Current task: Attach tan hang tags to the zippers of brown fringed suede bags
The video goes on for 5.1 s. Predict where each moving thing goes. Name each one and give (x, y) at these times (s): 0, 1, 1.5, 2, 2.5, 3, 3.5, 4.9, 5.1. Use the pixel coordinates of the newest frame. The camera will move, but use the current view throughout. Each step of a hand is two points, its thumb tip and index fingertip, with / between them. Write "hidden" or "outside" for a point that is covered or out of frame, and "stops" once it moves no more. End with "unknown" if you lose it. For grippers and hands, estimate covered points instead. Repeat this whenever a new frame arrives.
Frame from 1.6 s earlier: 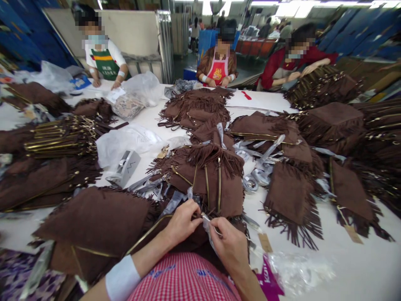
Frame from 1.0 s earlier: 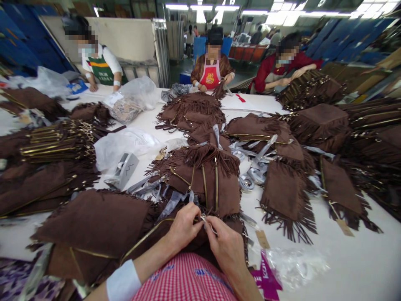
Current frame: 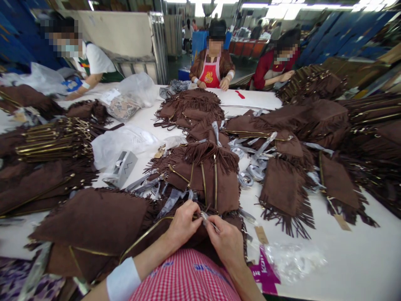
brown fringed suede bag: (157, 233) (156, 235) (183, 241) (175, 243) (174, 244) (174, 243) (187, 244) (154, 237) (154, 237)
left hand: (199, 216)/(199, 218) (198, 215)/(206, 215) (198, 224)/(206, 228) (194, 237)/(195, 244) (195, 239)/(194, 244) (196, 230)/(195, 235) (201, 218)/(201, 224) (198, 224)/(201, 229) (204, 226)/(206, 232)
right hand: (209, 220)/(206, 223) (209, 222)/(204, 225) (207, 232)/(202, 236) (203, 243)/(199, 248) (202, 244)/(199, 249) (203, 244)/(200, 240) (203, 226)/(202, 234) (222, 240)/(223, 250) (221, 241)/(225, 251)

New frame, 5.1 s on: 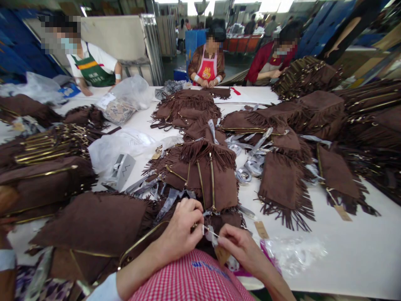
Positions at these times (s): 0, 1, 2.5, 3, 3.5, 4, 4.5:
brown fringed suede bag: (150, 237) (155, 238) hidden hidden (98, 231) (86, 227) (86, 227)
brown fringed suede bag: (224, 181) (224, 181) (224, 181) (224, 181) (224, 181) (227, 183) (192, 234)
tan hang tag: (222, 254) (210, 227) hidden hidden hidden hidden hidden
tan hang tag: (261, 230) (261, 230) (261, 230) (262, 227) (229, 238) (244, 220) hidden
left hand: (200, 224)/(201, 230) (208, 230)/(212, 231) unknown
right hand: (217, 238)/(222, 247) (219, 229)/(213, 230) (275, 243)/(270, 241) (246, 226)/(244, 230) (223, 208)/(222, 207) (235, 193)/(233, 187) (219, 230)/(216, 227)

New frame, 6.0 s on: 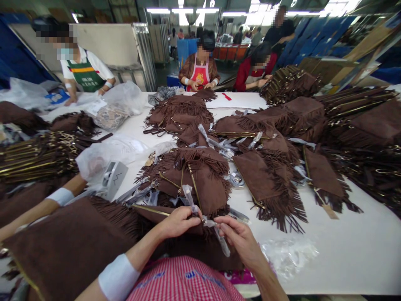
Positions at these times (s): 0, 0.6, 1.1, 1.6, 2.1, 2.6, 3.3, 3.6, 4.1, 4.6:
brown fringed suede bag: (185, 237) (183, 239) (174, 233) (169, 228) (171, 228) stops
left hand: (199, 221)/(202, 224) (200, 229)/(202, 230) (192, 248)/(201, 242) (209, 232)/(201, 238) (204, 242)/(200, 241) (191, 259)/(204, 260) (193, 248)/(204, 245) (192, 250)/(203, 246) (188, 260)/(203, 258) (207, 261)/(204, 260)
right hand: (220, 223)/(215, 221) (214, 232)/(214, 229) (213, 234)/(214, 235) (209, 234)/(208, 238) (210, 239)/(210, 249) (220, 261)/(222, 273) (218, 251)/(217, 261) (211, 247)/(211, 255) (208, 253)/(204, 258) (210, 263)/(209, 269)

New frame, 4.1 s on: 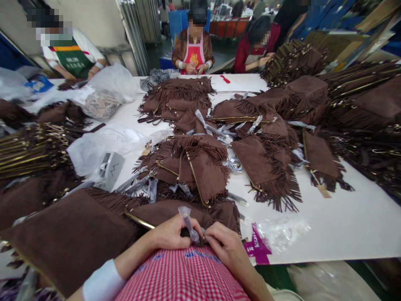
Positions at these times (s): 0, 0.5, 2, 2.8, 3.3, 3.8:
left hand: (188, 242)/(202, 239) (207, 242)/(204, 241) (213, 219)/(206, 222) (215, 221)/(208, 224) (208, 218)/(206, 221) (217, 238)/(223, 221)
right hand: (207, 235)/(203, 239) (210, 243)/(208, 249) (213, 221)/(213, 230) (216, 216)/(216, 224) (216, 235)/(211, 230) (222, 233)/(220, 238)

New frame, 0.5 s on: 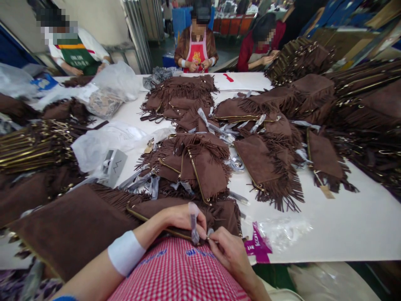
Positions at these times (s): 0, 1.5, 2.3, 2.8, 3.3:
left hand: (207, 239)/(204, 238) (214, 217)/(207, 220) (215, 219)/(209, 221) (209, 215)/(206, 218) (218, 235)/(224, 219)
right hand: (210, 240)/(209, 245) (214, 218)/(214, 228) (217, 214)/(216, 221) (216, 233)/(212, 228) (222, 230)/(220, 235)

